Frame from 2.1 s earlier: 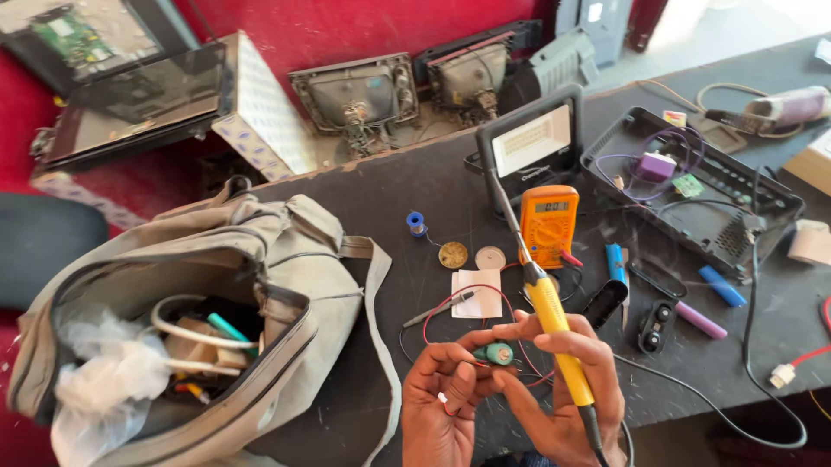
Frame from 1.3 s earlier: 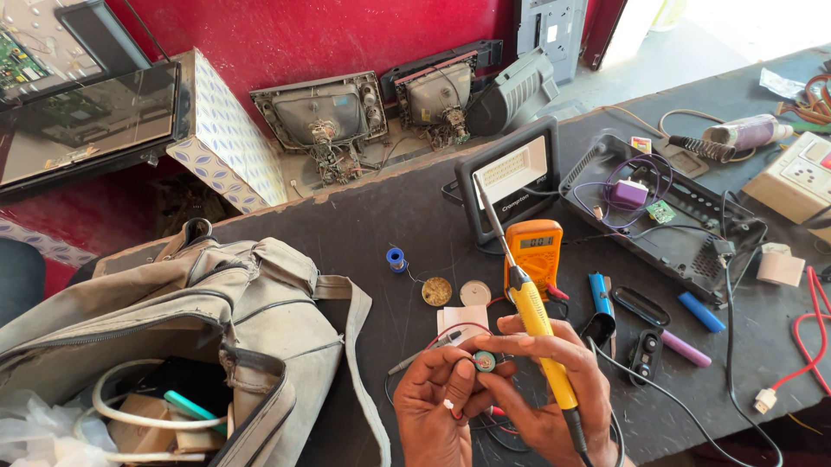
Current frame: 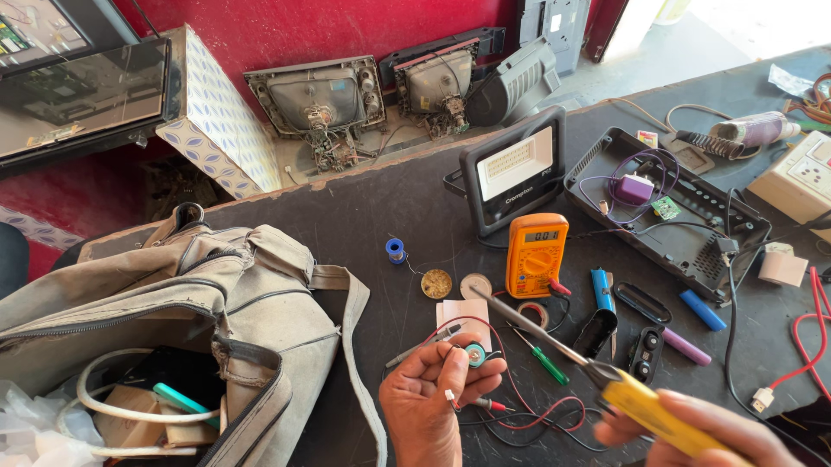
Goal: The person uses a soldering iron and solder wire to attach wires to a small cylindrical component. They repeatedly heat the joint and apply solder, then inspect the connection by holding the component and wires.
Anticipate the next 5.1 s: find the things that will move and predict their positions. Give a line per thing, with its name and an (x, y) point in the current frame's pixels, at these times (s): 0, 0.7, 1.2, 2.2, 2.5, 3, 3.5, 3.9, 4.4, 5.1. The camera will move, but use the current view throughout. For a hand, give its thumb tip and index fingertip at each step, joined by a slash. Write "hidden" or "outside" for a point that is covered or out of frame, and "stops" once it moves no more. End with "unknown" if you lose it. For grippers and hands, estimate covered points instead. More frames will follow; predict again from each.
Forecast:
yellow soldering iron: (632, 398) (634, 438) (631, 437) (626, 437) (615, 438) (606, 429) (601, 414) (611, 409) (622, 411) (620, 411)
teal cylindrical battery with wires: (474, 354) (465, 345) (464, 346) (462, 346) (460, 346) (458, 345) (459, 345) stops
right hand: (716, 445)/(675, 397) outside/(663, 428) outside/(661, 428) outside/(656, 429) outside/(642, 433) outside/(628, 426) (647, 428)/(631, 410) (675, 411)/(653, 396) (697, 412)/(659, 396) (692, 407)/(657, 393)

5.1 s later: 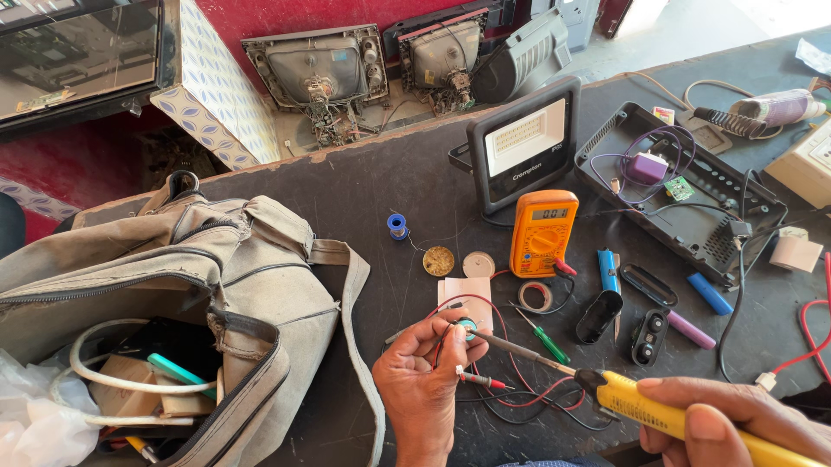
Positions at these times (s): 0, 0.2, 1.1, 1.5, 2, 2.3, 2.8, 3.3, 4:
yellow soldering iron: (623, 396) (624, 395) (623, 394) (632, 390) (620, 395) (615, 405) (607, 413) (632, 394) (593, 342)
right hand: (699, 393)/(662, 378) (698, 392)/(660, 377) (697, 393)/(661, 379) (712, 393)/(669, 378) (694, 399)/(659, 383) (662, 417)/(645, 398) (650, 441)/(625, 424) (684, 414)/(662, 396) (632, 376)/(616, 346)

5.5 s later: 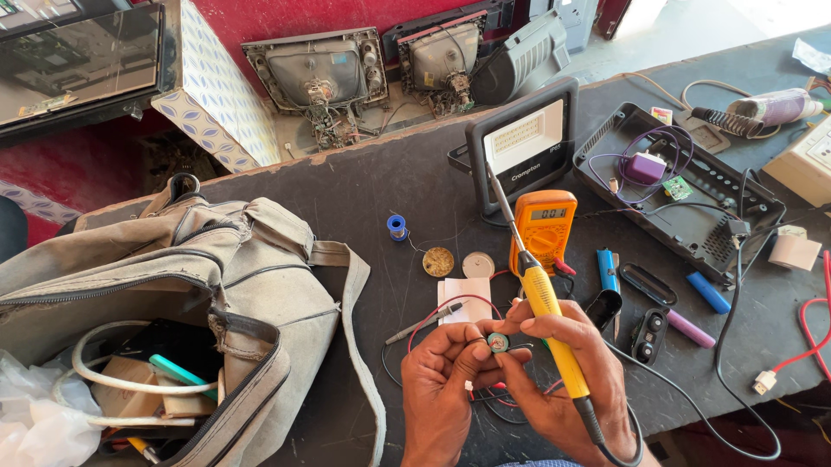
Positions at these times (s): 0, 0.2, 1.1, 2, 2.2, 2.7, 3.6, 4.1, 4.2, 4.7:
yellow soldering iron: (544, 301) (547, 301) (571, 279) (566, 271) (560, 265) (540, 288) (534, 311) (528, 301) (535, 300) (543, 305)
teal cylindrical battery with wires: (497, 342) (499, 344) (505, 347) (505, 351) (503, 358) (493, 370) (465, 345) (465, 345) (465, 345) (450, 344)
left hand: (484, 341)/(489, 337) (481, 338)/(487, 334) (437, 392)/(429, 327) (497, 399)/(505, 391) (490, 417)/(484, 403) (478, 423)/(475, 422) (475, 384)/(474, 374) (472, 376)/(470, 368) (467, 372)/(467, 365) (447, 360)/(447, 367)
right hand: (497, 356)/(530, 318) (500, 358)/(536, 321) (521, 350)/(567, 296) (518, 343)/(562, 289) (519, 341)/(558, 281) (501, 336)/(525, 277) (490, 387)/(530, 336) (486, 369)/(527, 323) (492, 365)/(532, 323) (557, 323)/(546, 292)

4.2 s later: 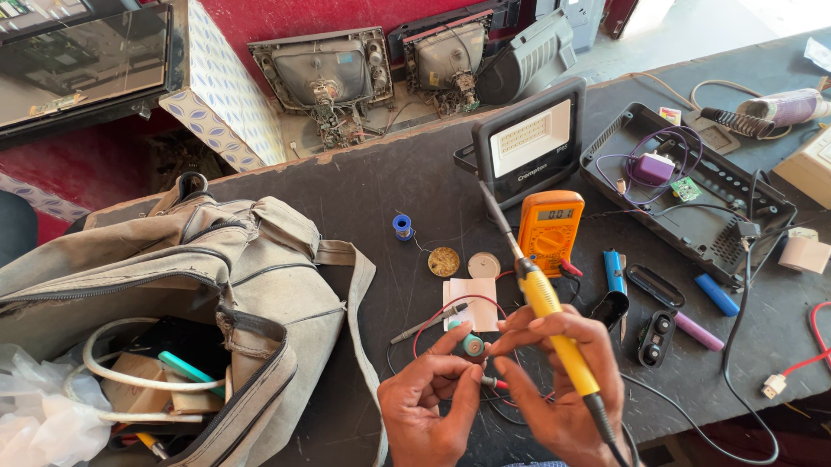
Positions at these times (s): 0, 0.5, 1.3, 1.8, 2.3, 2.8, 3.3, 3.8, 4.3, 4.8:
yellow soldering iron: (543, 298) (550, 304) (517, 294) (499, 280) (494, 282) (490, 281) (489, 281) (488, 280) (506, 285) (592, 392)
teal cylindrical battery with wires: (471, 344) (456, 342) (435, 343) (427, 344) (425, 342) (424, 341) (424, 341) (423, 342) (424, 342) (427, 335)
left hand: (473, 370)/(473, 363) (453, 358)/(453, 365) (433, 355)/(431, 365) (427, 354)/(426, 364) stops
right hand: (499, 363)/(539, 321) (565, 322)/(554, 291) (515, 287)/(502, 273) (494, 271)/(483, 262) (490, 274)/(479, 267) (485, 274)/(475, 266) (483, 274)/(474, 265) (481, 274)/(473, 262) (515, 279)/(498, 268) (663, 398)/(610, 375)

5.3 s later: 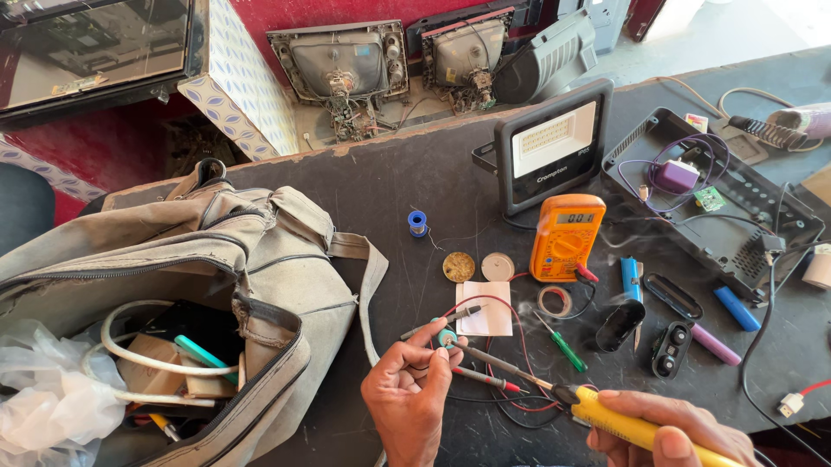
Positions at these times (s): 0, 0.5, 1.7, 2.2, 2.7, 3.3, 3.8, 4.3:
right hand: (672, 420)/(625, 400) (663, 415)/(614, 395) (637, 395)/(608, 380) (655, 397)/(616, 384) (653, 392)/(611, 380) (652, 404)/(620, 390) (641, 411)/(613, 397) (639, 421)/(620, 405)

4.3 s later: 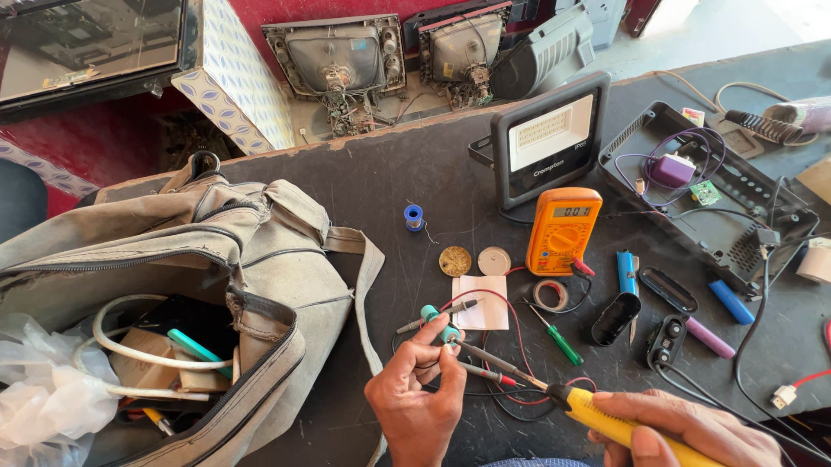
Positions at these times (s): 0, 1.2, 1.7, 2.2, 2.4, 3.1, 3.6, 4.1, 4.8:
yellow soldering iron: (592, 411) (597, 394) (595, 389) (536, 274) (487, 232) (447, 206) stops
teal cylindrical battery with wires: (440, 324) (436, 321) (437, 322) (440, 332) (438, 336) (425, 334) (436, 329) (528, 352) (554, 390)
left hand: (451, 349)/(449, 356) (454, 348)/(447, 355) (451, 349)/(446, 357) (442, 355)/(442, 363) (439, 359)/(435, 375) (423, 358)/(420, 374) (442, 365)/(431, 385) (488, 386)/(475, 365) (461, 353)/(470, 352)
right hand: (636, 414)/(617, 399) (642, 388)/(619, 373) (645, 385)/(621, 370) (550, 278)/(533, 258) (494, 227)/(480, 214) (469, 198)/(448, 206) (464, 229)/(449, 228) (530, 333)/(515, 316) (572, 370)/(545, 346)

